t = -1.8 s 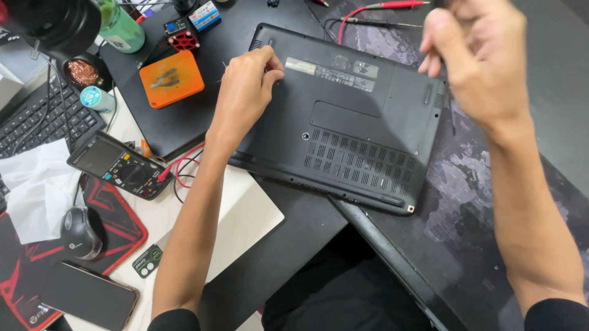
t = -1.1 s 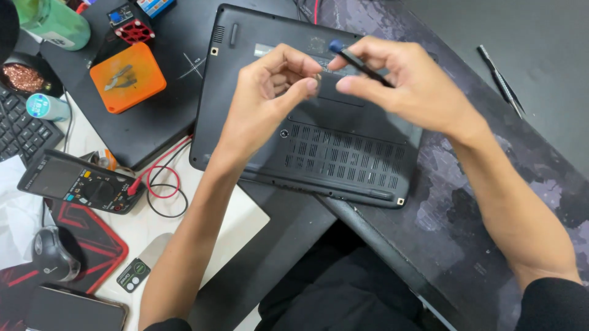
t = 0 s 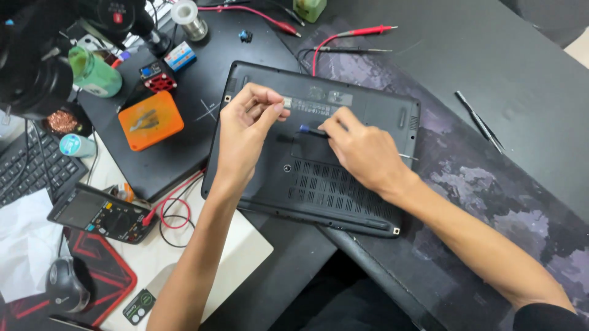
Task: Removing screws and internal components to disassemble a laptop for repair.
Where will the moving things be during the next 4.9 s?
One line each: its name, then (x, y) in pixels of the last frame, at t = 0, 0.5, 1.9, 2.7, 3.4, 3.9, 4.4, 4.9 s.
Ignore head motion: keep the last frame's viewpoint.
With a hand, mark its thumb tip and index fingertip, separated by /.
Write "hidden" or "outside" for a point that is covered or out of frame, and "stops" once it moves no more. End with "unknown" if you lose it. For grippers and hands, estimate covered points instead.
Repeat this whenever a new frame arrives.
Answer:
blue-capped precision screwdriver: (348, 141) (377, 91) (387, 67) (390, 64) (333, 30) (289, 18) (268, 16) (270, 23)
left hand: (280, 105)/(278, 101) (277, 110)/(271, 99) (286, 108)/(292, 101) (294, 111)/(288, 79) (288, 112)/(285, 87) (285, 110)/(279, 83) (284, 108)/(277, 82) (286, 108)/(280, 75)
right hand: (328, 139)/(327, 129) (363, 99)/(361, 79) (409, 62)/(421, 45) (410, 60)/(427, 35) (346, 24)/outside (297, 19)/outside outside outside

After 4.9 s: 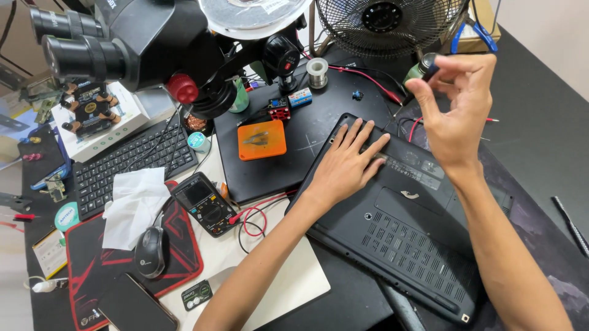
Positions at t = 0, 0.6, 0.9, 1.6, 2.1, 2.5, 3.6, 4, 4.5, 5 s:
left hand: (383, 162)/(387, 134) (383, 163)/(387, 135) (383, 162)/(387, 135) (383, 163)/(389, 135) (384, 163)/(389, 136) (383, 162)/(389, 136) (384, 161)/(387, 137) (401, 150)/(377, 125) (406, 150)/(376, 120) (413, 151)/(382, 128)
right hand: (416, 78)/(443, 64) (415, 73)/(441, 56) (421, 78)/(438, 67) (417, 78)/(449, 67) (414, 84)/(435, 70) (414, 87)/(442, 75) (417, 87)/(442, 78) (417, 86)/(442, 68) (412, 91)/(440, 75) (421, 92)/(444, 76)

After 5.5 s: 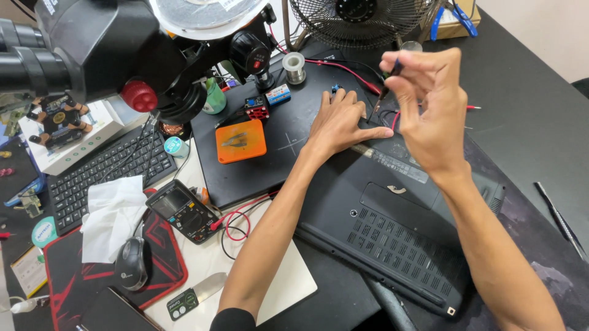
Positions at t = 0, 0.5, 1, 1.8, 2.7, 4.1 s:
blue-capped precision screwdriver: (385, 92) (386, 94) (435, 82) (499, 119) (485, 120) (474, 123)
left hand: (391, 140)/(357, 125) (390, 139)/(356, 122) (394, 141)/(367, 108) (391, 141)/(365, 109) (383, 122)/(360, 108) (389, 186)/(390, 180)
right hand: (390, 77)/(413, 63) (387, 82)/(420, 65) (445, 80)/(492, 58) (510, 114)/(563, 99) (506, 121)/(544, 105) (496, 114)/(529, 105)

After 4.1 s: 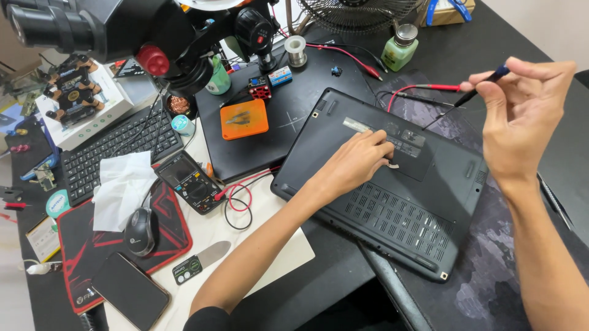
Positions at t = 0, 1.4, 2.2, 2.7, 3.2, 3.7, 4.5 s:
blue-capped precision screwdriver: (465, 98) (438, 144) (339, 126) (282, 106) (311, 85) (421, 131) (431, 128)
small curved metal bracket: (393, 165) (395, 137) (306, 136) (288, 128) (272, 122) (257, 116) (257, 116)
left hand: (385, 164)/(385, 157) (386, 142)/(383, 137) (263, 94)/(261, 90) (225, 108)/(219, 105) (262, 108)/(258, 107) (341, 145)/(346, 141) (358, 146)/(355, 138)
right hand: (485, 89)/(515, 79) (399, 139)/(404, 130) (314, 132)/(316, 126) (257, 113)/(260, 102) (294, 91)/(290, 81) (408, 124)/(401, 107) (430, 122)/(432, 108)

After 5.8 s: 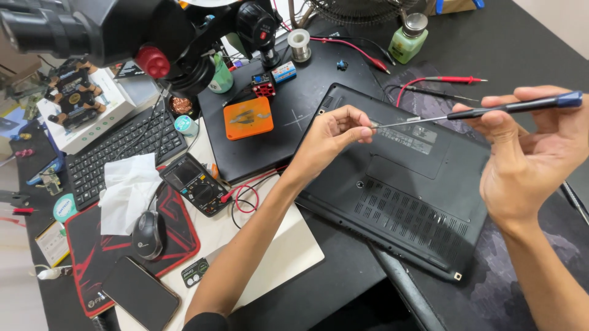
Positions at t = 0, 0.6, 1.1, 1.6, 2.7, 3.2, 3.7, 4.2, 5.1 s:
blue-capped precision screwdriver: (471, 114) (462, 116) (371, 205) (360, 219) (326, 210) (328, 202) (428, 122) (488, 101) (446, 115)
black laptop: (392, 179) (392, 179) (392, 179) (382, 178) (373, 179) stops
left hand: (367, 130)/(368, 126) (379, 139)/(372, 125) (329, 194)/(320, 179) (326, 219)/(334, 198) (305, 203)/(318, 186) (310, 202)/(317, 183) (328, 208)/(320, 183) (364, 152)/(364, 145) (362, 159)/(367, 152)
right hand: (495, 115)/(521, 103) (480, 109)/(532, 77) (384, 203)/(405, 191) (362, 230)/(381, 221) (324, 217)/(342, 201) (330, 206)/(340, 195) (445, 132)/(494, 99) (500, 104)/(572, 62) (460, 111)/(508, 75)

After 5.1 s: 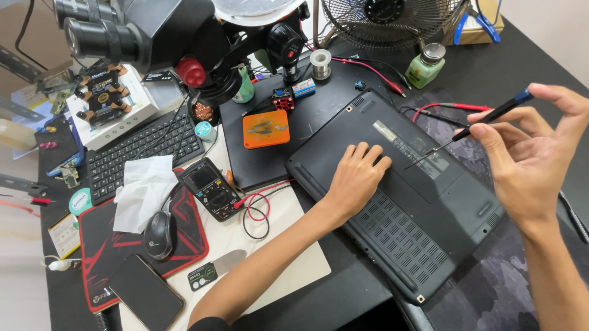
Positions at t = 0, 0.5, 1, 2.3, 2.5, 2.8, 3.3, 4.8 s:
blue-capped precision screwdriver: (467, 131) (469, 131) (469, 133) (481, 152) (465, 176) (409, 229) (400, 240) (385, 244)
left hand: (378, 170)/(384, 164) (385, 162)/(382, 160) (379, 160)/(379, 156) (342, 161)/(332, 141) (329, 193)/(305, 169) (349, 218)/(309, 179) (357, 222)/(324, 178) (358, 229)/(347, 190)
right hand: (481, 128)/(532, 97) (485, 134)/(542, 100) (485, 137)/(548, 111) (500, 146)/(494, 141) (485, 179)/(538, 162) (423, 230)/(454, 223) (401, 245)/(428, 240) (393, 252)/(405, 241)

